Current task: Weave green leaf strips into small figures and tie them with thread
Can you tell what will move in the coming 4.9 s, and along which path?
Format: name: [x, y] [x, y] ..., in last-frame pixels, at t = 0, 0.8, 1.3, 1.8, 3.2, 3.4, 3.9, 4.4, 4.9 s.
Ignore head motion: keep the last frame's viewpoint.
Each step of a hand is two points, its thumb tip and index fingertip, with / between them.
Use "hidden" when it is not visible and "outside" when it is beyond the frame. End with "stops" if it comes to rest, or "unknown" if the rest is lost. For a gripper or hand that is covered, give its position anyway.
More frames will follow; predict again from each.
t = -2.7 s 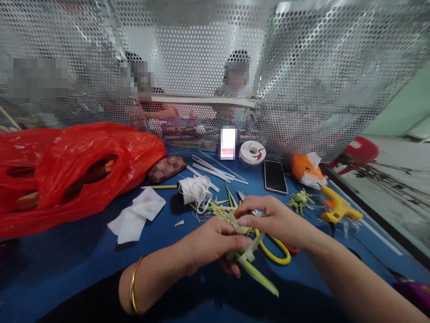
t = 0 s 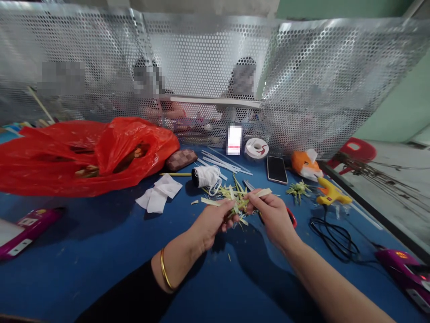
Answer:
woven green leaf strip figure: [236, 208] [245, 219] [244, 216] [245, 221] [256, 252] [258, 254] [239, 212] [240, 211] [239, 206]
left hand: [238, 200]/[239, 210] [251, 211]/[248, 224] [247, 206]/[249, 224] [251, 212]/[247, 223] [270, 241]/[271, 261] [273, 248]/[274, 267] [240, 197]/[242, 210] [247, 209]/[237, 219] [241, 200]/[237, 217]
right hand: [247, 193]/[248, 201] [240, 205]/[243, 214] [256, 193]/[259, 202] [246, 200]/[252, 209] [241, 216]/[245, 219] [241, 209]/[245, 214] [243, 211]/[254, 226] [250, 208]/[258, 218] [257, 201]/[260, 179]

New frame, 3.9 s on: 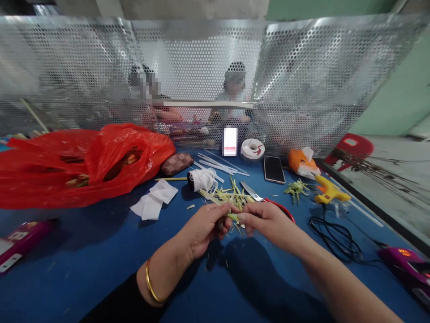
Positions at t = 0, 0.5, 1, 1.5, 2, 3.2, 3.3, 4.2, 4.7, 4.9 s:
woven green leaf strip figure: [233, 216] [235, 215] [234, 210] [233, 208] [238, 210] [242, 218] [241, 218] [243, 234] [245, 242] [242, 227]
left hand: [234, 201]/[237, 213] [241, 213]/[232, 223] [235, 204]/[232, 221] [236, 204]/[235, 212] [243, 213]/[236, 227] [244, 209]/[251, 223] [243, 209]/[250, 221] [254, 225]/[244, 240] [253, 241]/[247, 258] [249, 218]/[248, 235]
right hand: [238, 215]/[249, 230] [245, 211]/[254, 221] [251, 204]/[253, 181] [236, 211]/[237, 218] [243, 202]/[243, 211] [246, 196]/[251, 209] [244, 198]/[250, 211] [236, 212]/[245, 225] [237, 214]/[238, 224] [246, 202]/[241, 201]

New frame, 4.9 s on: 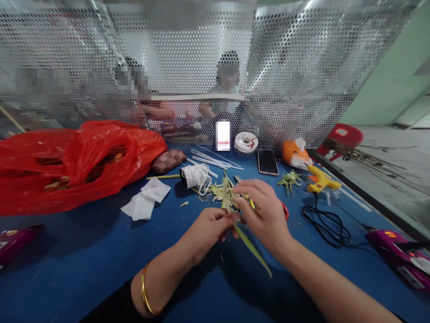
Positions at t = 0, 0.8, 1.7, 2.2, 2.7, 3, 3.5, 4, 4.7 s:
woven green leaf strip figure: [234, 223] [235, 218] [220, 196] [215, 195] [215, 194] [225, 204] [227, 208] [227, 203] [224, 205]
left hand: [241, 213]/[241, 230] [241, 213]/[238, 228] [229, 201]/[231, 194] [224, 195]/[226, 197] [222, 197]/[221, 189] [234, 207]/[232, 207] [234, 210]/[231, 217] [226, 198]/[231, 202] [226, 204]/[226, 200]
right hand: [238, 197]/[233, 196] [235, 194]/[235, 213] [215, 212]/[218, 231] [217, 221]/[221, 242] [218, 212]/[224, 235] [234, 193]/[231, 199] [237, 195]/[237, 203] [239, 189]/[236, 197] [285, 168]/[257, 184]

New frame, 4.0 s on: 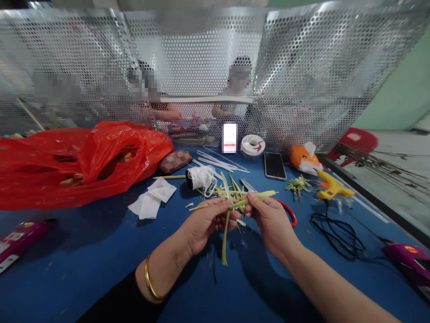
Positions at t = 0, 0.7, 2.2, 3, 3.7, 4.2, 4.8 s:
woven green leaf strip figure: [234, 205] [230, 208] [229, 203] [226, 203] [237, 224] [240, 222] [228, 225]
left hand: [232, 200]/[237, 205] [233, 207]/[233, 203] [234, 204]/[234, 201] [230, 203]/[229, 203] [243, 217]/[244, 224] [246, 219]/[245, 225] [236, 234]/[239, 243]
right hand: [246, 192]/[242, 200] [295, 173]/[265, 188] [230, 203]/[233, 219] [230, 210]/[234, 227] [236, 202]/[239, 208] [239, 200]/[242, 208] [229, 216]/[227, 220]

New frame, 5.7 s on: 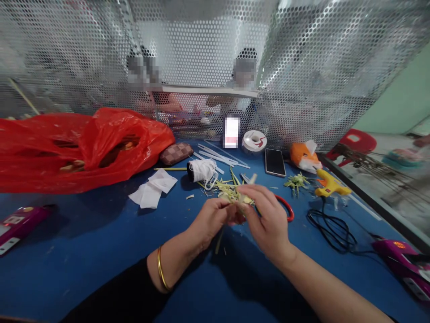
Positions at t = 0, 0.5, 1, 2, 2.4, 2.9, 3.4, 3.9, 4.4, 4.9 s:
woven green leaf strip figure: [233, 208] [229, 191] [227, 193] [239, 212] [230, 198] [224, 194] [222, 192] [221, 188] [237, 188] [236, 190]
left hand: [242, 209]/[242, 218] [237, 196]/[238, 188] [236, 196]/[236, 189] [248, 209]/[247, 217] [235, 193]/[236, 199] [224, 188]/[229, 195] [224, 190]/[223, 189] [213, 177]/[224, 186] [244, 214]/[240, 183] [235, 190]/[238, 188]
right hand: [244, 202]/[237, 197] [227, 209]/[228, 220] [229, 213]/[233, 227] [242, 193]/[241, 203] [239, 195]/[243, 212] [244, 195]/[252, 206] [249, 192]/[248, 197] [260, 177]/[259, 189] [239, 195]/[238, 201] [248, 191]/[241, 195]

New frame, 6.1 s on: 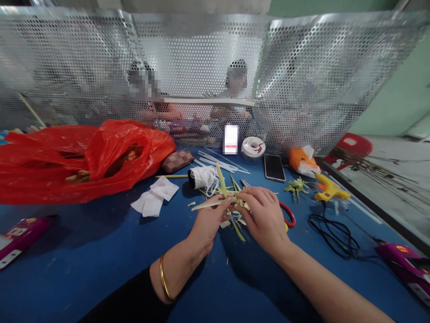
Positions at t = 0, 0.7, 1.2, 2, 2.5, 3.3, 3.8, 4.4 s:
woven green leaf strip figure: [228, 198] [239, 202] [243, 205] [235, 209] [227, 199] [232, 205] stops
left hand: [235, 197]/[234, 197] [250, 217]/[251, 199] [207, 179]/[242, 195] [240, 207]/[233, 205] [230, 198]/[233, 198] [232, 200]/[235, 202] [232, 199]/[233, 201] [237, 200]/[240, 202]
right hand: [239, 204]/[236, 197] [238, 207]/[240, 207] [242, 206]/[244, 207] [237, 208]/[237, 205] [249, 193]/[245, 201] [239, 205]/[237, 210] [241, 206]/[240, 215] [235, 207]/[232, 204]

